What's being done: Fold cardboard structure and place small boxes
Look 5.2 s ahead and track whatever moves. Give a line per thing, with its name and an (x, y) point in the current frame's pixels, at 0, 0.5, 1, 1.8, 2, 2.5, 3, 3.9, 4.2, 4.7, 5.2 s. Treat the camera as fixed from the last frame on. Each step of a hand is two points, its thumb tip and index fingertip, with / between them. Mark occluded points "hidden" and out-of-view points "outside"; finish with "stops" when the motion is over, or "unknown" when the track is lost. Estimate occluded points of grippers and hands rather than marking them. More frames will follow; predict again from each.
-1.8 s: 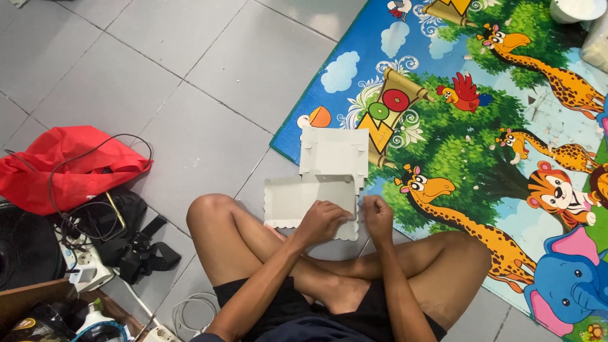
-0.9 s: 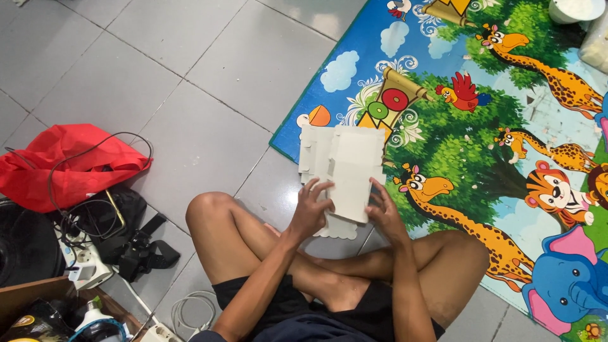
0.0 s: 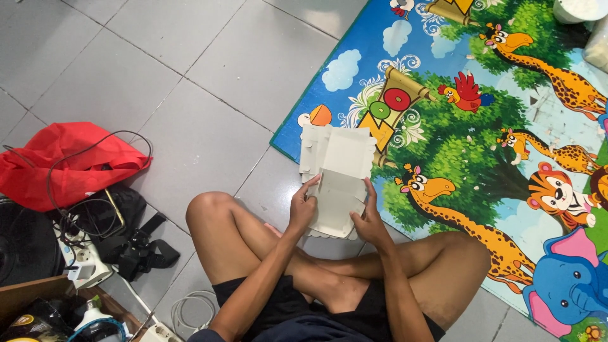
white scalloped cardboard box: (342, 181) (339, 181) (338, 183) (342, 191) (342, 201) (340, 199) (328, 194) (321, 193) (323, 198) (318, 196) (327, 190)
left hand: (313, 201)/(321, 174) (325, 198)/(314, 181) (314, 183)/(313, 186) (316, 189)/(321, 191) (316, 183)/(326, 191) (309, 202)/(296, 180) (351, 213)/(348, 203) (334, 202)/(334, 199) (341, 205)/(339, 202) stops
right hand: (352, 211)/(367, 176) (351, 207)/(355, 185) (346, 207)/(355, 184) (359, 203)/(356, 193) (361, 206)/(359, 211) (361, 201)/(356, 197) (353, 204)/(351, 199) (339, 202)/(342, 210) (344, 203)/(344, 210) (347, 202)/(347, 210) (341, 208)/(342, 214)

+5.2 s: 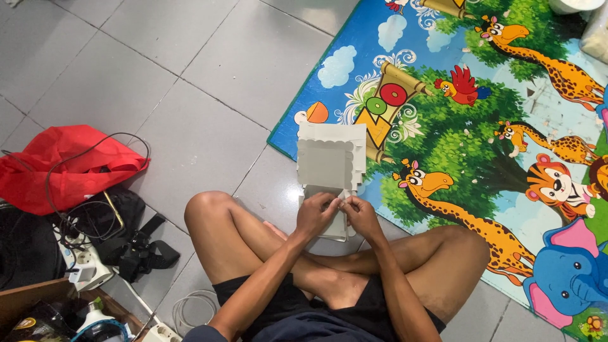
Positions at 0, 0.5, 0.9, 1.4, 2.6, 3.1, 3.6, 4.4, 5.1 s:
white scalloped cardboard box: (325, 187) (321, 190) (324, 205) (323, 201) (322, 195) (324, 192) (330, 194) (328, 195) (323, 200)
left hand: (339, 197)/(337, 200) (332, 200)/(333, 197) (339, 200)/(338, 210) (340, 207)/(337, 205) (342, 206)/(339, 204) (337, 203)/(339, 206) (343, 207)/(341, 208) (336, 209)/(337, 213) (278, 170)/(309, 174)
right hand: (340, 204)/(341, 211) (346, 200)/(347, 207) (345, 201)/(343, 209) (345, 202)/(346, 207) (343, 202)/(346, 210) (346, 200)/(342, 207) (345, 210)/(346, 212) (335, 212)/(344, 206) (324, 213)/(332, 193)

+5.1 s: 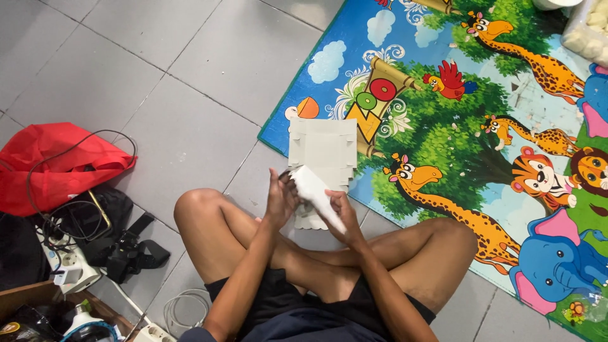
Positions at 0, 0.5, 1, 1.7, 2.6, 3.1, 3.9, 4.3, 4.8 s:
white scalloped cardboard box: (316, 197) (291, 173) (308, 205) (307, 210) (306, 206) (310, 213) (308, 220) (306, 218) (312, 221)
left hand: (271, 167)/(302, 171) (301, 178)/(297, 185) (342, 199)/(333, 205) (326, 196)/(323, 199) (328, 194)/(327, 198) (328, 207)/(329, 202) (324, 201)/(324, 202) (324, 202)/(323, 197) (314, 200)/(312, 200)
right hand: (318, 210)/(325, 190) (329, 205)/(334, 185) (329, 209)/(334, 185) (330, 200)/(331, 199) (333, 194)/(332, 196) (335, 197)/(335, 200) (329, 206)/(327, 201) (328, 214)/(329, 197) (330, 202)/(325, 195)

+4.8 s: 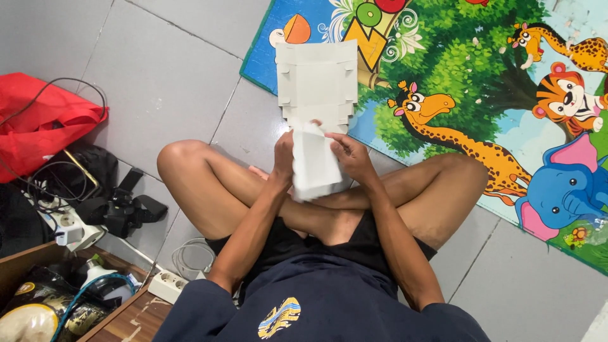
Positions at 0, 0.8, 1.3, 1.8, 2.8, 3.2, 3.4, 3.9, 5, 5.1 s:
white scalloped cardboard box: (314, 163) (327, 154) (322, 163) (319, 162) (320, 168) (321, 170) (329, 167) (308, 135) (314, 134) (313, 133)
left hand: (315, 140)/(312, 140) (303, 126)/(301, 99) (305, 129)/(314, 111) (296, 129)/(306, 108) (303, 132)/(309, 117) (315, 137)/(322, 113) (343, 137)/(347, 126) (338, 129)/(336, 127) (335, 141)/(339, 134) (331, 138)/(336, 133)
right hand: (333, 141)/(328, 133) (351, 138)/(365, 116) (351, 135)/(347, 129) (349, 134)/(356, 118) (358, 136)/(347, 140) (352, 148)/(341, 141) (361, 140)/(349, 133) (341, 139)/(352, 119) (343, 137)/(345, 138) (340, 139)/(343, 139)

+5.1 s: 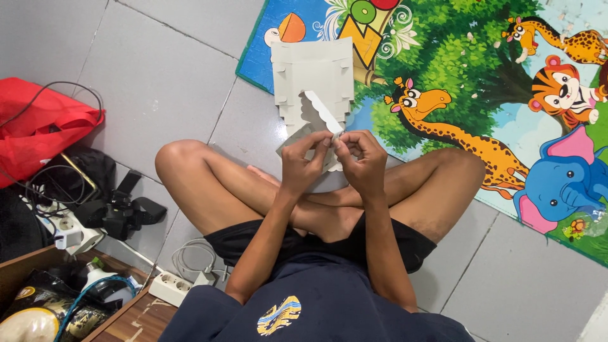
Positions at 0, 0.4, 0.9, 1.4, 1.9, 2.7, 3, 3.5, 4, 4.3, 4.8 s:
white scalloped cardboard box: (311, 135) (316, 144) (313, 140) (315, 135) (324, 96) (303, 109) (306, 108) (307, 111) (304, 109) (304, 107) (298, 108)
left hand: (329, 139)/(333, 134) (332, 145)/(337, 135) (331, 146)/(340, 140) (341, 158)/(346, 158) (290, 136)/(303, 137) (319, 139)/(317, 140) (321, 143)/(319, 143) (327, 147)/(327, 145) (323, 151)/(323, 145) (326, 154)/(324, 147) (327, 156)/(324, 148)
right hand: (338, 140)/(340, 140) (337, 146)/(348, 141) (337, 147)/(349, 137) (379, 128)/(360, 117) (344, 140)/(354, 118) (324, 139)/(327, 146) (324, 146)/(327, 147) (326, 148)/(332, 152) stops

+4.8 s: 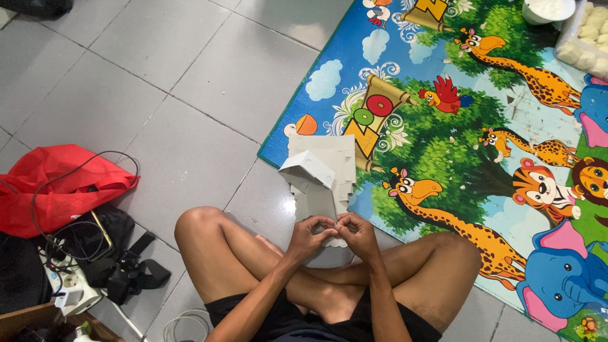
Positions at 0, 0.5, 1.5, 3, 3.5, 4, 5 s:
left hand: (337, 231)/(334, 223) (336, 226)/(335, 218) (332, 221)/(331, 222) (330, 227)/(326, 227) (328, 225)/(325, 227) (327, 219)/(325, 220) (328, 231)/(335, 225)
right hand: (337, 226)/(339, 229) (335, 224)/(338, 228) (334, 223)/(333, 223) outside unknown

